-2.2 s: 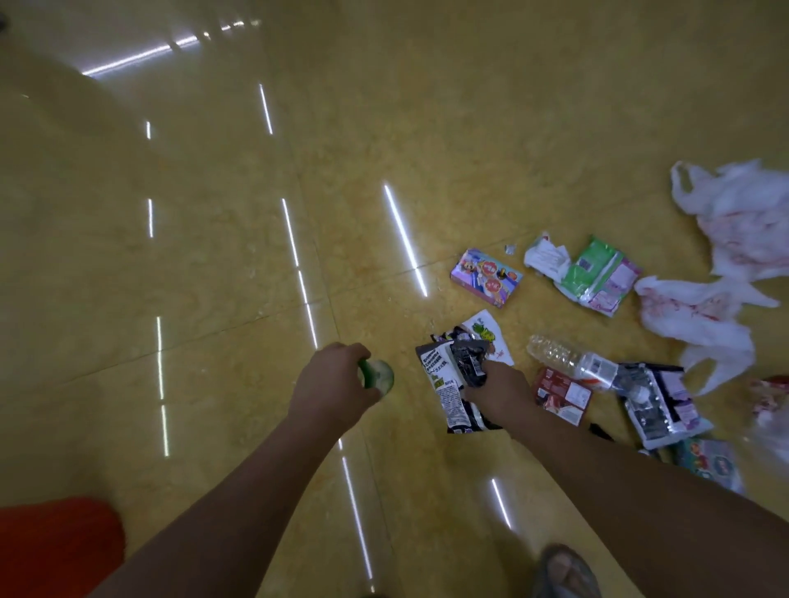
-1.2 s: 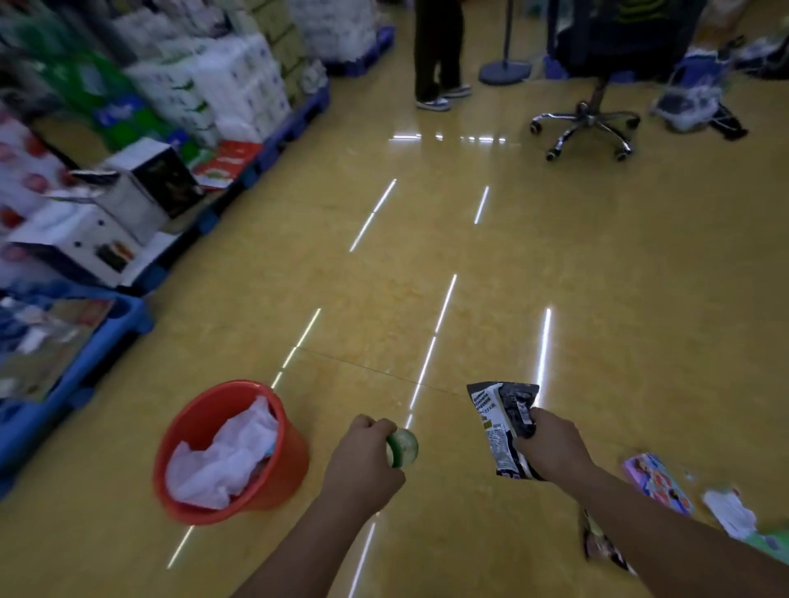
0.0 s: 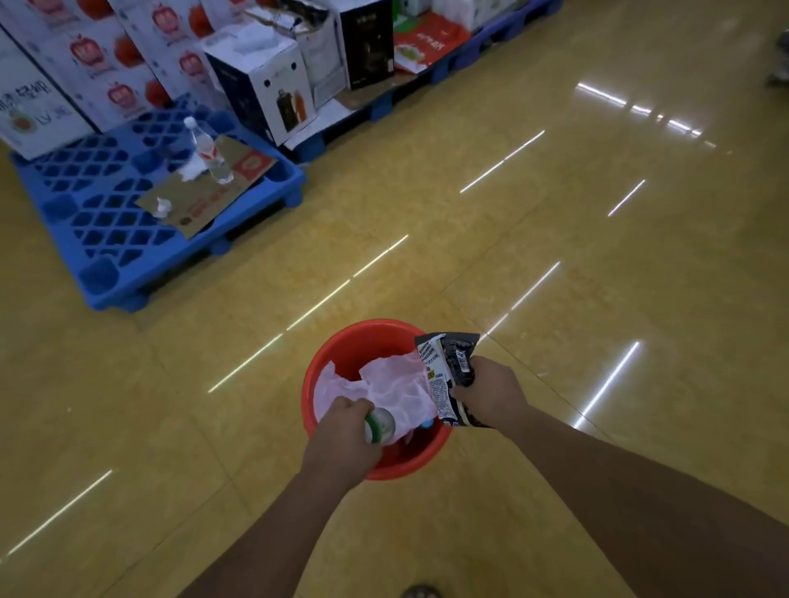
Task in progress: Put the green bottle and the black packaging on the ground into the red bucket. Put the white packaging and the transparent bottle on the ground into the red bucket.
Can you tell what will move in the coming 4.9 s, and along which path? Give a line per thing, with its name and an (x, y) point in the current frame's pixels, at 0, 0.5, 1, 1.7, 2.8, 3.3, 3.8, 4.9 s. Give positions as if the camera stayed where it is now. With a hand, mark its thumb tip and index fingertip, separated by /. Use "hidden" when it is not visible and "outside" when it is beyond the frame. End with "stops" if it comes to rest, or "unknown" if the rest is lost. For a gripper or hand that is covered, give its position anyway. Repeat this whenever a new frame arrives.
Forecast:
green-label bottle: (378, 427) (389, 448) (392, 447) stops
black snack packet with white label: (449, 376) (402, 372) (390, 367) stops
left hand: (375, 446)/(375, 420) (394, 457)/(386, 422) (385, 460)/(386, 423) (639, 502)/(634, 474) outside outside outside outside
right hand: (458, 386)/(462, 380) (400, 371)/(400, 365) (421, 389)/(416, 379) (711, 578)/(701, 553) outside outside outside outside

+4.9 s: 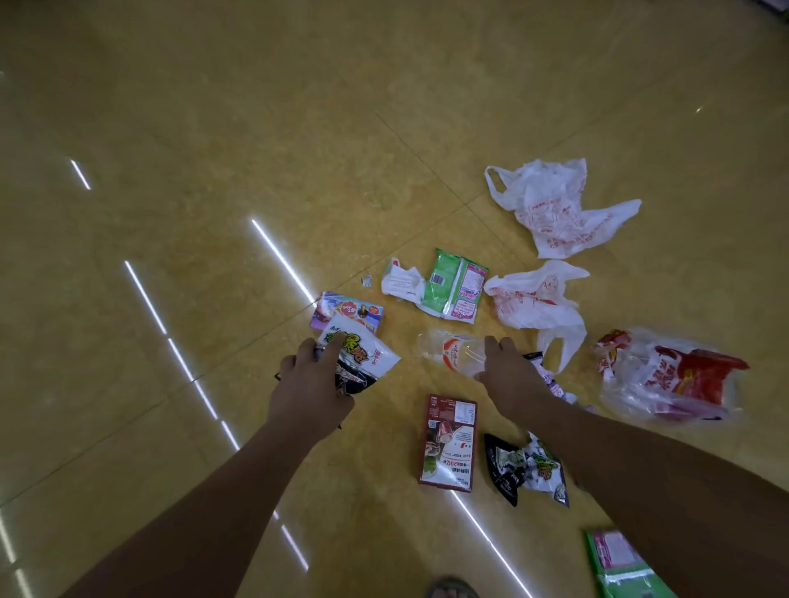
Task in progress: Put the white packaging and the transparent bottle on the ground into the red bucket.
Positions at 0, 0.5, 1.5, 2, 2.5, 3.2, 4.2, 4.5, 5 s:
white and black snack packet: (353, 355) (322, 309) outside hidden hidden outside outside outside outside
transparent bottle: (452, 351) (435, 296) (34, 242) outside hidden hidden outside outside outside
left hand: (346, 396)/(337, 330) (305, 366)/(276, 262) unknown
right hand: (476, 373)/(489, 337) (468, 306)/(483, 274) outside unknown

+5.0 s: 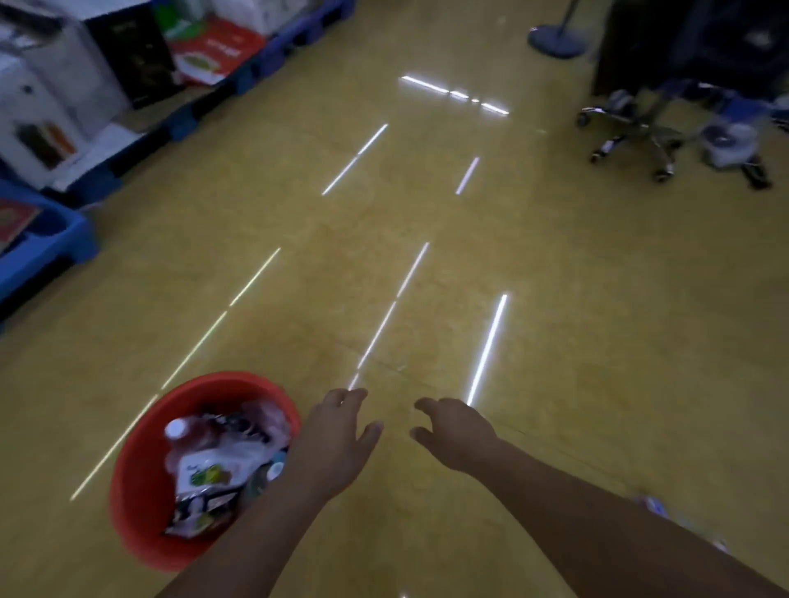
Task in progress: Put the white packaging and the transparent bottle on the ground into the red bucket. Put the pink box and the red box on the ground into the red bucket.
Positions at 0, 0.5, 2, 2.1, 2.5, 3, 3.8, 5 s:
pink box: (653, 507) (653, 507) (653, 507) (653, 507) (653, 507) (663, 536) outside (681, 486)
red box: outside outside outside outside outside outside outside (779, 545)
left hand: (379, 419)/(364, 385) (599, 456)/(575, 408) outside/(726, 565) (689, 591)/(715, 558) (648, 563)/(697, 554) (666, 570)/(710, 556) outside (702, 548)/(724, 449)
right hand: (410, 427)/(416, 399) (643, 487)/(643, 457) outside outside outside outside outside outside

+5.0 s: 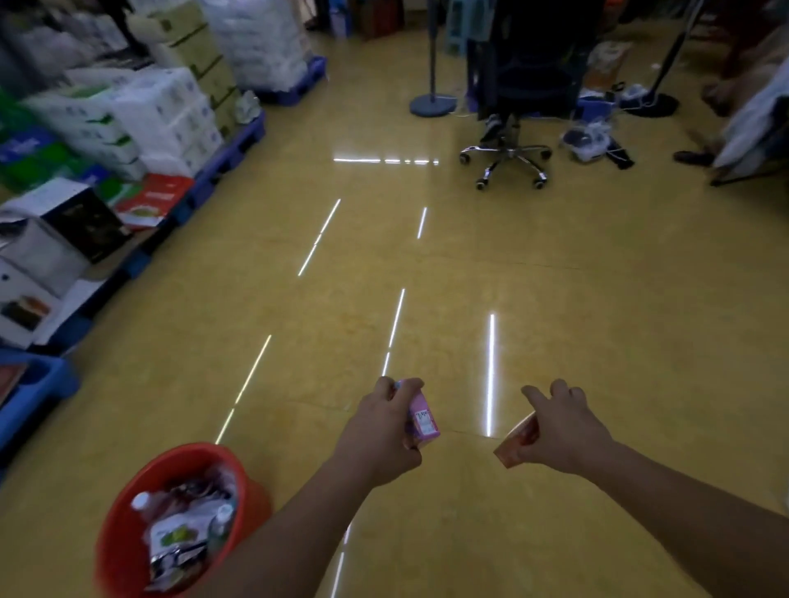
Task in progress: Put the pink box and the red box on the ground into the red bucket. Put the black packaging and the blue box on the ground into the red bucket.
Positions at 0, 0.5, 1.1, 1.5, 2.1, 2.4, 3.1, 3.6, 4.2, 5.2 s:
pink box: (419, 417) (172, 447) (54, 549) (79, 551) (84, 538) (104, 545) (112, 545) (112, 545) hidden hidden
red box: (518, 441) (308, 439) (166, 492) (182, 499) (208, 490) (215, 494) (225, 483) (225, 483) hidden hidden
left hand: (415, 449)/(422, 384) (188, 476)/(180, 414) (91, 550)/(57, 533) (111, 571)/(92, 538) (130, 567)/(109, 524) (142, 582)/(134, 531) (152, 562)/(152, 518) (177, 472)/(175, 441) (278, 423)/(272, 379) (685, 501)/(685, 434)
right hand: (507, 456)/(521, 390) (279, 458)/(307, 392) (120, 513)/(163, 473) (142, 511)/(170, 483) (182, 520)/(185, 482) (180, 522)/(192, 485) (182, 524)/(200, 482) (222, 462)/(240, 424) (333, 424)/(351, 382) (788, 544)/outside

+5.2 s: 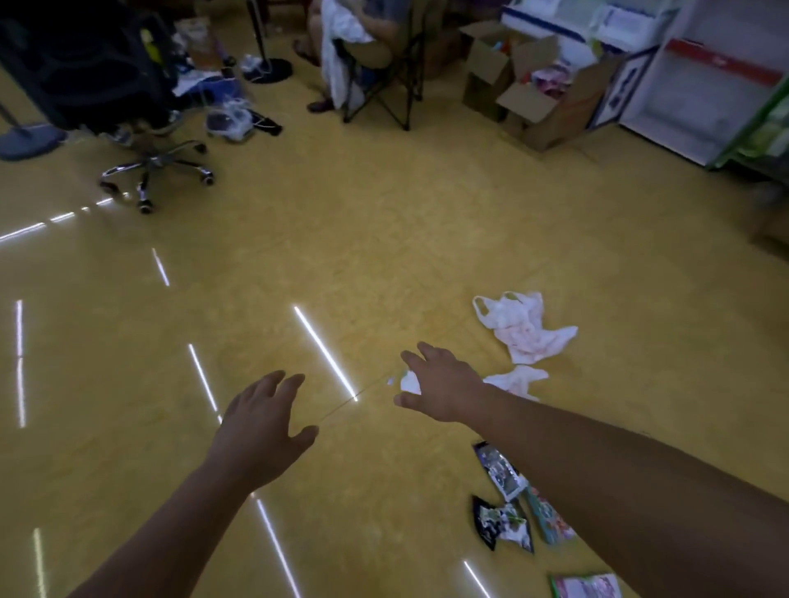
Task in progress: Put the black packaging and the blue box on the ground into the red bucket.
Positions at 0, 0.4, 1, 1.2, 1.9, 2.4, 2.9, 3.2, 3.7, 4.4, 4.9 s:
crumpled black and white packet: (502, 523) (502, 523) (502, 523) (502, 523) (502, 523) (502, 523) (498, 521) (498, 518) (512, 514) (523, 488) (490, 443)
blue box: (550, 515) (550, 515) (550, 515) (550, 515) (550, 515) (550, 515) (548, 515) (547, 514) (568, 491) (561, 481) (553, 442)
left hand: (318, 427)/(300, 369) (440, 399)/(426, 346) (515, 423)/(512, 371) (520, 452)/(525, 400) (519, 517)/(538, 476) (519, 532)/(551, 504) (515, 555)/(542, 534) (521, 534)/(530, 529) (532, 514)/(548, 507) (520, 490)/(539, 458) (479, 464)/(497, 424)
right hand: (396, 395)/(405, 348) (514, 385)/(523, 344) (589, 425)/(608, 391) (587, 450)/(607, 419) (559, 498)/(577, 472) (544, 506)/(559, 474) (538, 515)/(546, 473) (536, 514)/(545, 476) (552, 485)/(565, 450) (560, 489)/(574, 457) (545, 456)/(558, 413)

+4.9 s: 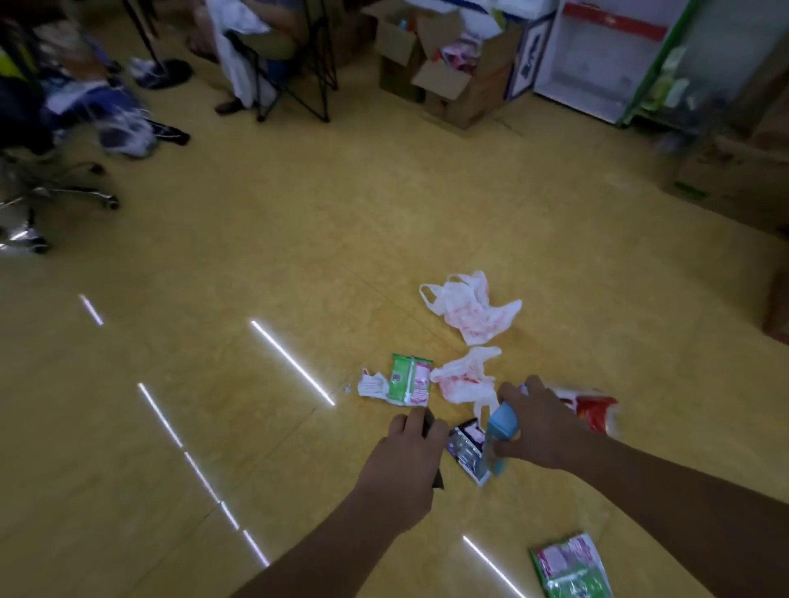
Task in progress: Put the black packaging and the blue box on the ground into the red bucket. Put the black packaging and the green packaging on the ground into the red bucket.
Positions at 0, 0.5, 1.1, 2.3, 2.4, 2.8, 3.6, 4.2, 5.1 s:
crumpled black and white packet: (434, 450) (278, 478) outside hidden hidden outside outside outside hidden
blue box: (499, 434) (396, 435) (166, 564) outside outside outside outside outside hidden
left hand: (423, 478)/(436, 431) (275, 508)/(276, 457) outside unknown
right hand: (492, 452)/(500, 403) (384, 459)/(374, 407) outside/(103, 571) outside outside outside outside outside outside/(335, 589)

